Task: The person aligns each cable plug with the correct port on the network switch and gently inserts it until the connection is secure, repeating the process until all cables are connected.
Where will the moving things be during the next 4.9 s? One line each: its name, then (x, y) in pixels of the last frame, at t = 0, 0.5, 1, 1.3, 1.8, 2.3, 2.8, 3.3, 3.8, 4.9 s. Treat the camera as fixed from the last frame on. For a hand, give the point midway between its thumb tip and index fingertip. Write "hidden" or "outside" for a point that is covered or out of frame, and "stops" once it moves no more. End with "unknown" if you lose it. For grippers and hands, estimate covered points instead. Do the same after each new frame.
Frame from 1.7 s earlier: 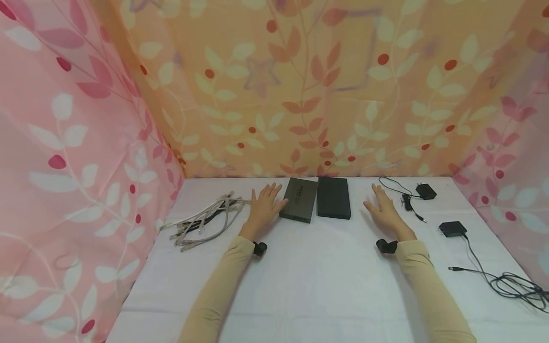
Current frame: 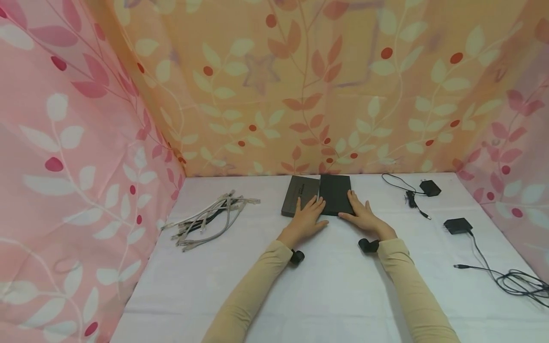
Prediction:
black network switch: (336, 195) (337, 199) (338, 202) (338, 204) (339, 209) (337, 214) (334, 218) (333, 219) (333, 219) hidden
right hand: (345, 203) (346, 207) (347, 210) (347, 213) (347, 220) (344, 227) (344, 236) (350, 236) (350, 236) (375, 222)

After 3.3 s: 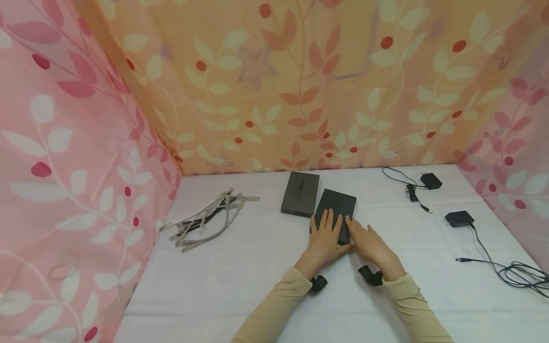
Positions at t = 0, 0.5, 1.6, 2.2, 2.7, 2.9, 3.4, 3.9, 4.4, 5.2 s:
right hand: (350, 233) (350, 233) (376, 219) (417, 211) (427, 211) (428, 212) (430, 208) (434, 196) (426, 185) (397, 196)

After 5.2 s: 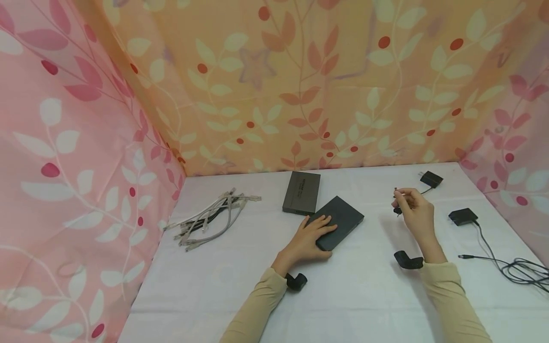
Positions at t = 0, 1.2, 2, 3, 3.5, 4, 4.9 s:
right hand: (397, 194) (374, 221) (371, 233) (364, 232) (362, 232) stops

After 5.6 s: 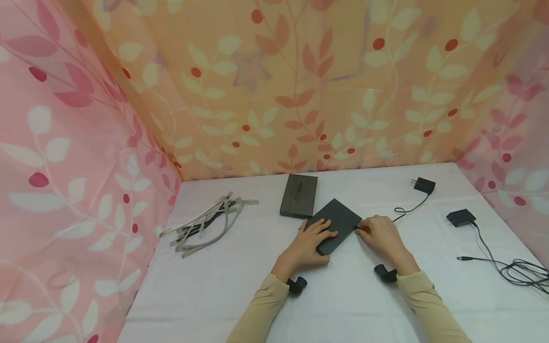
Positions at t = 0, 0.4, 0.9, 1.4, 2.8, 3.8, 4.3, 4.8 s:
black network switch: (333, 226) (333, 226) (333, 226) (331, 227) (346, 228) (351, 227) stops
left hand: (334, 246) (334, 247) (331, 248) (318, 240) (346, 251) (358, 259) (342, 236) (333, 229)
right hand: (358, 231) (358, 232) (357, 231) (361, 222) (354, 218) stops

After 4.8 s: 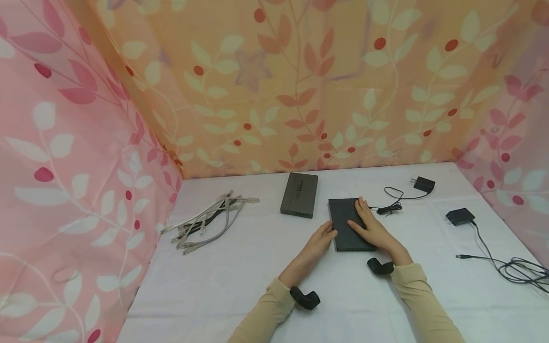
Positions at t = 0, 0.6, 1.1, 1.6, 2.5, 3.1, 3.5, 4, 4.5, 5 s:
black network switch: (352, 225) (351, 225) (351, 224) (351, 224) (351, 221) (353, 222) (354, 222) (347, 217) (342, 209) (342, 201)
left hand: (333, 227) (325, 222) (320, 220) (318, 217) (318, 215) (318, 213) (318, 212) (313, 209) (303, 205) (276, 196)
right hand: (353, 212) (351, 214) (351, 212) (350, 212) (357, 228) (348, 246) (354, 235) (349, 226) (347, 217) (348, 210)

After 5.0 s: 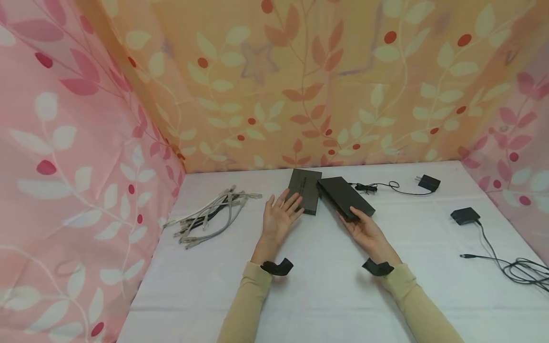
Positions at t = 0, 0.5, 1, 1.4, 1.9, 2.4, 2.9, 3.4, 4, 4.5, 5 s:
short gray ethernet cable: (218, 232) (218, 232) (218, 232) (218, 232) (218, 232) (218, 232) (211, 234) (211, 234) (213, 234) (218, 229) (227, 223)
left hand: (280, 193) (257, 188) (241, 190) (234, 193) (229, 195) (229, 200) (228, 206) (231, 206) (232, 205) (242, 200) (251, 197)

